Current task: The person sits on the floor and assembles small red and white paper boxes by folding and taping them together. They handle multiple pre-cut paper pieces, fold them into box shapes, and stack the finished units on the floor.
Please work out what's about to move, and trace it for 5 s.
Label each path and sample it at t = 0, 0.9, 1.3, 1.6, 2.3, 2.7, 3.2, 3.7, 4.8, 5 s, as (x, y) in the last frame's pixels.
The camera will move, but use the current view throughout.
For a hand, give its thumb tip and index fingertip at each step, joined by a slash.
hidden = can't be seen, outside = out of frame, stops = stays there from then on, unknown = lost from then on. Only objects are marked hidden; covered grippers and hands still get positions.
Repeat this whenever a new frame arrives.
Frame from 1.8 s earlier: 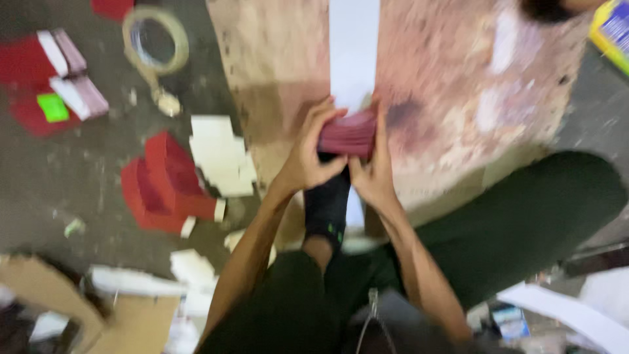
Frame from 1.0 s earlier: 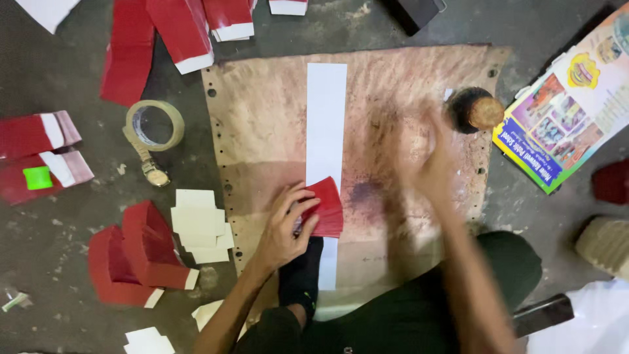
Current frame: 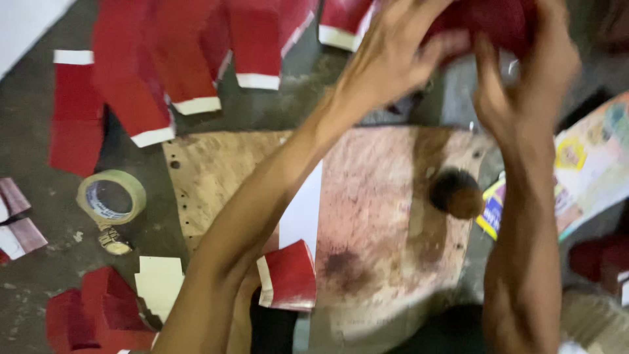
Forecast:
stack of red paper box blanks: (482, 25) (290, 287) (285, 277) (287, 260) (304, 265) (309, 276) (312, 211) (297, 214) (301, 227) (301, 237)
right hand: (474, 61)/(500, 23) (325, 280)/(337, 254) (312, 271)/(311, 242) (320, 259)/(312, 236) (341, 249)/(337, 224) (359, 249)/(358, 243) (282, 285)/(348, 234) (315, 258)/(326, 200) (305, 261)/(335, 219) (309, 249)/(326, 211)

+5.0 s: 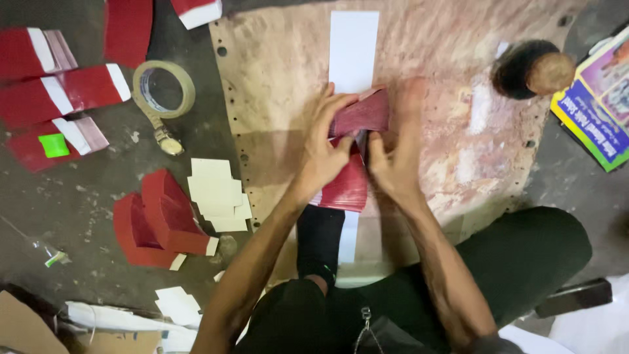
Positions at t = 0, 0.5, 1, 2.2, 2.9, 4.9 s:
stack of red paper box blanks: (360, 114) (367, 102) (368, 96) (371, 101) (339, 126) (333, 132)
left hand: (360, 122)/(360, 76) (351, 119)/(367, 84) (355, 115)/(370, 96) (360, 116)/(364, 79) (335, 155)/(323, 109) outside
right hand: (367, 130)/(393, 75) (386, 123)/(384, 103) (387, 118)/(380, 99) (375, 118)/(418, 62) (346, 163)/(386, 101) outside

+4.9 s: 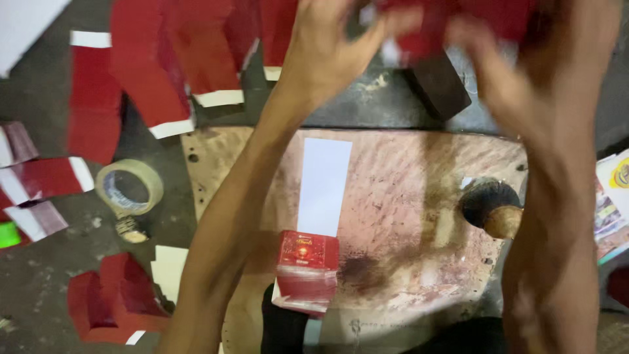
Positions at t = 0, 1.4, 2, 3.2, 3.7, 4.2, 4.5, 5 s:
stack of red paper box blanks: (447, 28) (334, 265) (325, 255) (320, 254) (317, 271) (304, 274) (306, 276) (312, 278)
left hand: (386, 53)/(375, 18) (310, 268)/(311, 236) (315, 265)/(313, 241) (314, 278)/(324, 242) (306, 291)/(323, 257) (297, 288)/(314, 248) (298, 289)/(317, 250) (302, 296)/(317, 259)
right hand: (482, 57)/outside (340, 257)/(355, 243) (351, 241)/(365, 249) (349, 255)/(356, 258) (358, 266)/(373, 243) (351, 302)/(349, 285) (352, 293)/(351, 278) (371, 283)/(365, 259)

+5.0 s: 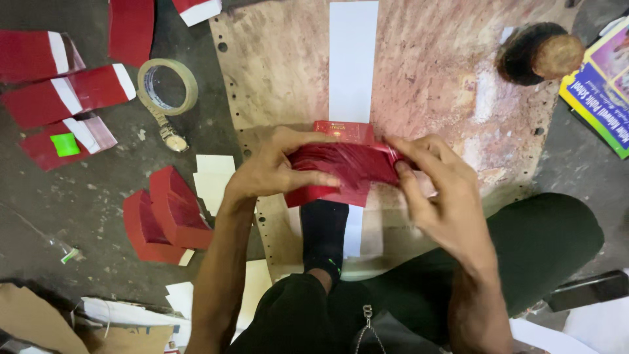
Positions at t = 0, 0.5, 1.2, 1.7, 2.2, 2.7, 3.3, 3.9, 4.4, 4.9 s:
stack of red paper box blanks: (344, 167) (379, 69) (358, 80) (361, 76) (378, 93) (331, 76) (353, 67) (356, 43) (352, 45) (337, 77)
left hand: (335, 185)/(348, 145) (358, 98)/(369, 48) (355, 103)/(347, 47) (342, 91)/(354, 50) (359, 97)/(352, 72) (332, 91)/(327, 56) (342, 87)/(338, 47) (346, 62)/(340, 25) (342, 64)/(336, 29) (345, 91)/(335, 42)
right hand: (409, 164)/(400, 139) (334, 135)/(376, 65) (370, 109)/(441, 39) (371, 96)/(386, 45) (440, 79)/(382, 63) (336, 129)/(358, 55) (358, 105)/(371, 61) (367, 84)/(372, 42) (366, 75)/(383, 37) (369, 99)/(372, 37)

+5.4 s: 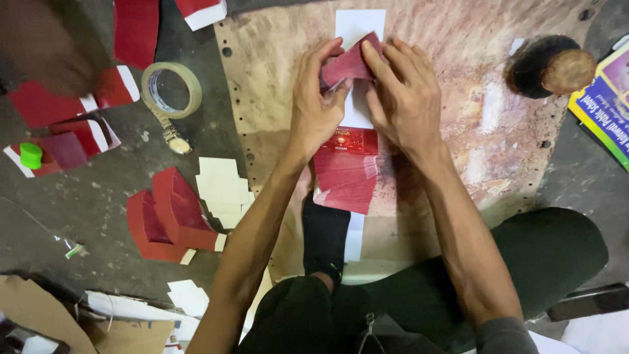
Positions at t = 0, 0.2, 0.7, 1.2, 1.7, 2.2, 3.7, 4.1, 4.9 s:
stack of red paper box blanks: (350, 63) (349, 56) (357, 60) (350, 67) (360, 72) (349, 133) (340, 135) stops
stack of red paper box blanks: hidden hidden hidden hidden hidden hidden outside (375, 82) (363, 107)
left hand: (348, 82)/(334, 41) (343, 70)/(332, 30) (342, 75)/(342, 32) (344, 78)/(335, 38) (347, 91)/(351, 63) (353, 149)/(337, 105) outside (363, 95)/(360, 51) (348, 129)/(353, 88)
right hand: (373, 89)/(367, 48) (370, 74)/(361, 45) (365, 76)/(386, 31) (370, 84)/(394, 24) (376, 91)/(386, 45) (368, 154)/(401, 98) outside (387, 93)/(415, 31) (372, 94)/(383, 52)

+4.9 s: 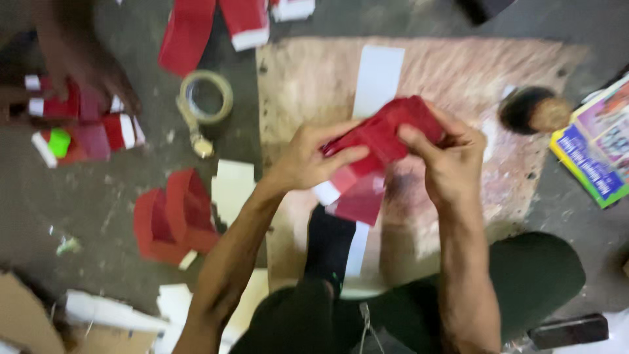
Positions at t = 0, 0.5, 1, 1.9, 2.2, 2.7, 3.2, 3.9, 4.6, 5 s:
stack of red paper box blanks: (381, 141) (382, 138) (385, 137) (402, 99) (388, 95) (388, 75) (418, 121) (405, 87) (408, 90) (406, 85)
left hand: (366, 158)/(372, 125) (376, 155)/(384, 117) (365, 161)/(384, 119) (385, 115)/(391, 70) (378, 117)/(372, 63) (366, 99)/(364, 62) (424, 140)/(417, 108) (394, 106)/(400, 48) (396, 102)/(405, 57) (395, 99)/(404, 62)
right hand: (391, 130)/(402, 98) (407, 128)/(413, 114) (424, 130)/(421, 112) (324, 130)/(357, 61) (342, 119)/(374, 57) (386, 99)/(411, 61) (520, 106)/(456, 98) (424, 105)/(450, 68) (407, 106)/(453, 65) (412, 113)/(422, 87)

